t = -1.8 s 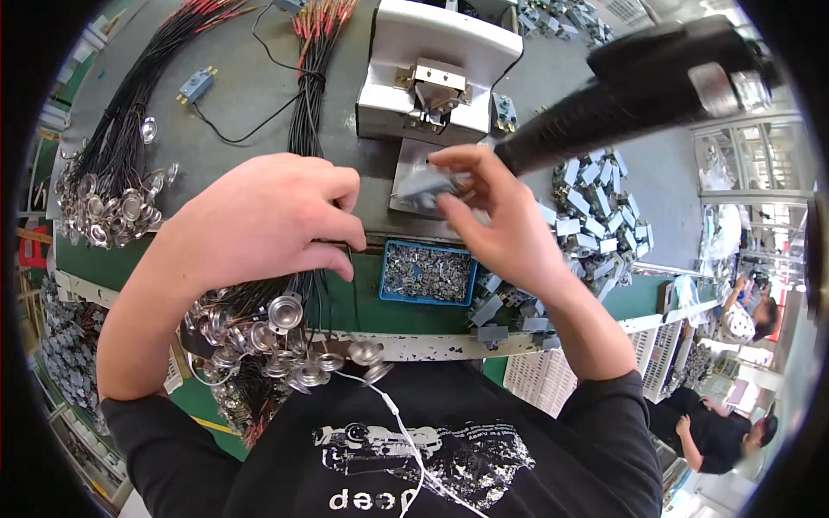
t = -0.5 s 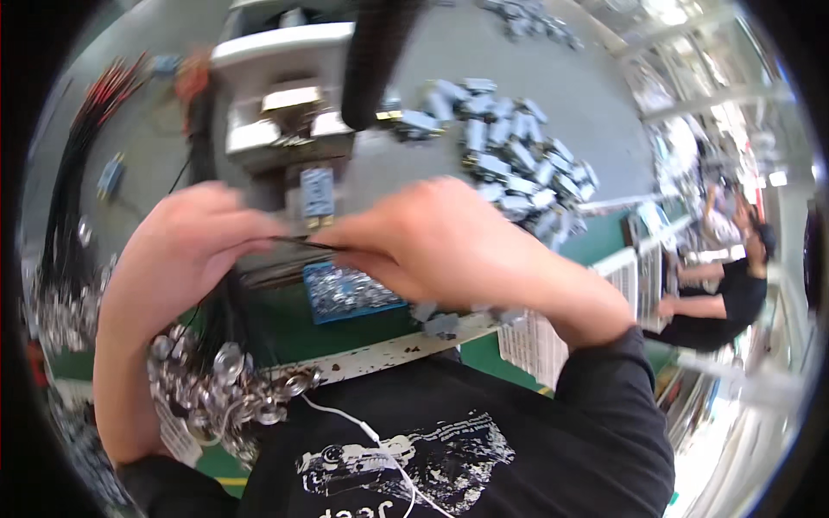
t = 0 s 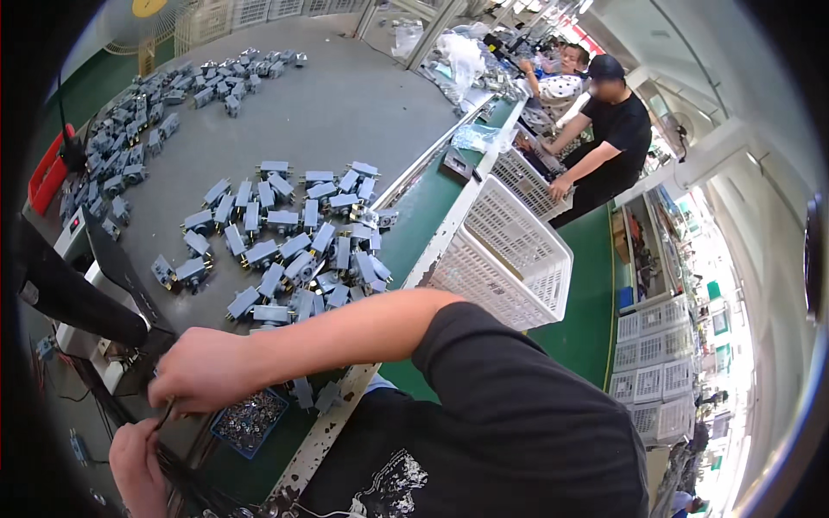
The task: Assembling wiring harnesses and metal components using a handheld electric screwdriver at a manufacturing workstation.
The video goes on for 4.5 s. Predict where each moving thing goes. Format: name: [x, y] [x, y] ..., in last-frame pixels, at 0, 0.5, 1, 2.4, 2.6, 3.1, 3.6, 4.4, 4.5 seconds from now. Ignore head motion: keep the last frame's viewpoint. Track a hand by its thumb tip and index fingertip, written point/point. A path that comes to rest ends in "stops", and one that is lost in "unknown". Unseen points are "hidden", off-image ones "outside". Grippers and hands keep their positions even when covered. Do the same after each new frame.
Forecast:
black electric screwdriver: [67, 293] [67, 293] [67, 293] [131, 264] [106, 283] [77, 233] [122, 207] [112, 244] [113, 252]
black wire with round metal cap: [164, 417] [170, 436] [168, 407] [174, 379] stops
left hand: [148, 441]/[147, 428] [153, 440]/[151, 439] [151, 439]/[148, 430] [183, 393]/[172, 384] [185, 391]/[172, 385] stops
right hand: [187, 414]/[171, 401] [173, 425]/[168, 425] [182, 432]/[164, 414] unknown

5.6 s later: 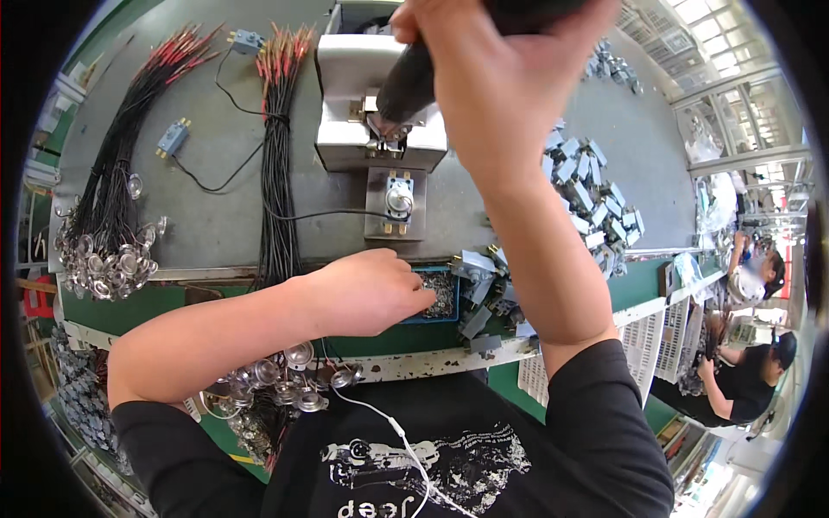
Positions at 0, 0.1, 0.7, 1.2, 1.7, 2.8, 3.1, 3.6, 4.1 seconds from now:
black electric screwdriver: [421, 67] [437, 12] [513, 48] [627, 88] [558, 105] [583, 111] [592, 116] [573, 109] [548, 107]
left hand: [397, 313]/[403, 305] [406, 314]/[408, 306] [373, 219]/[376, 215] [394, 230]/[391, 222] [392, 221]/[388, 188] [395, 222]/[398, 180] [402, 221]/[391, 198] [396, 224]/[394, 186] [395, 222]/[394, 184]
right hand: outside outside [381, 13]/outside [476, 55]/[503, 29] [423, 87]/[447, 62] [460, 93]/[472, 56] [487, 88]/[480, 56] [447, 97]/[453, 70] [425, 109]/[439, 90]

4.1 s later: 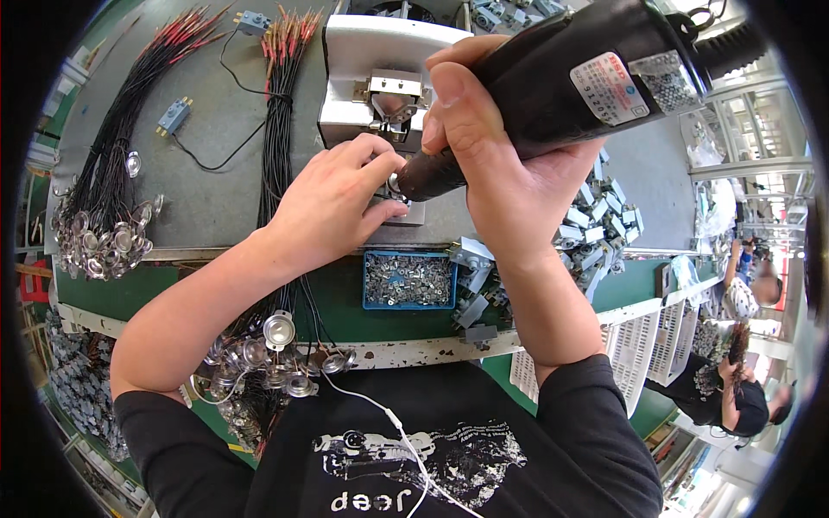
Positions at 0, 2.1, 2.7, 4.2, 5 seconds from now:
black electric screwdriver: [557, 91] [525, 28] stops
blue-gray switch housing: [398, 190] [368, 171] [174, 115] stops
black wire with round metal cap: [396, 185] [353, 176] [203, 164] stops
black wire with round metal cap: hidden hidden hidden [411, 200] [421, 235]
left hand: [394, 206]/[395, 168] [334, 170]/[342, 130] [271, 258]/[281, 247] [325, 203]/[337, 187] [359, 226]/[374, 221]
right hand: [434, 84]/[450, 68] [572, 75]/[593, 62] [405, 197]/[412, 147] [427, 226]/[410, 185] [416, 248]/[393, 205]

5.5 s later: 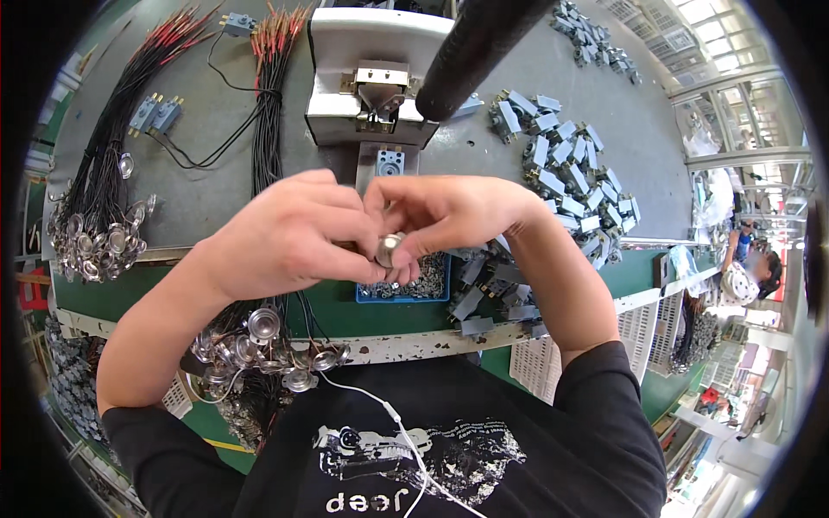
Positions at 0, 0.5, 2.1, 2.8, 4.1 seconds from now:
black electric screwdriver: [479, 45] [479, 45] [516, 7] [484, 11] [405, 92]
black wire with round metal cap: [391, 250] [381, 170] stops
left hand: [351, 269]/[359, 273] [358, 202]/[370, 171] [374, 198]/[369, 179] [376, 196]/[368, 179] [374, 192]/[369, 172]
right hand: [389, 253]/[369, 236] [430, 213]/[423, 165] outside [372, 22]/outside outside

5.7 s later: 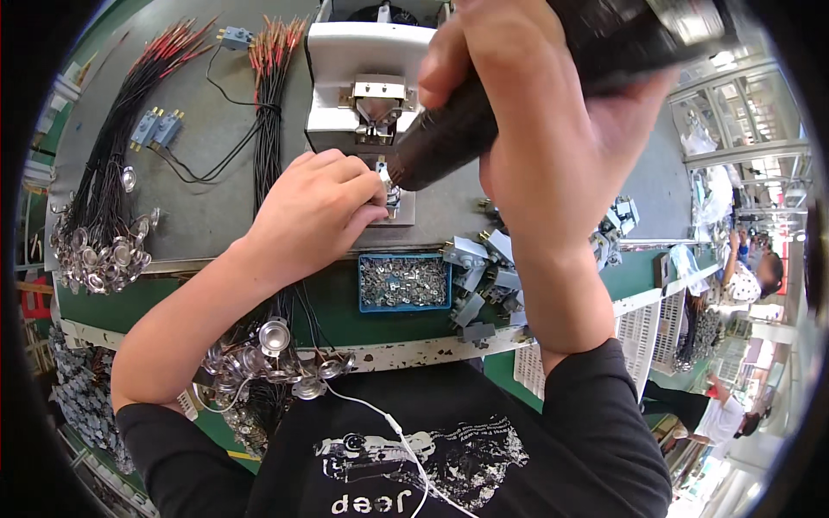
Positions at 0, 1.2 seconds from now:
black electric screwdriver: [570, 58] [515, 77]
left hand: [376, 208]/[372, 199] [390, 208]/[391, 165]
right hand: outside [406, 131]/[315, 140]

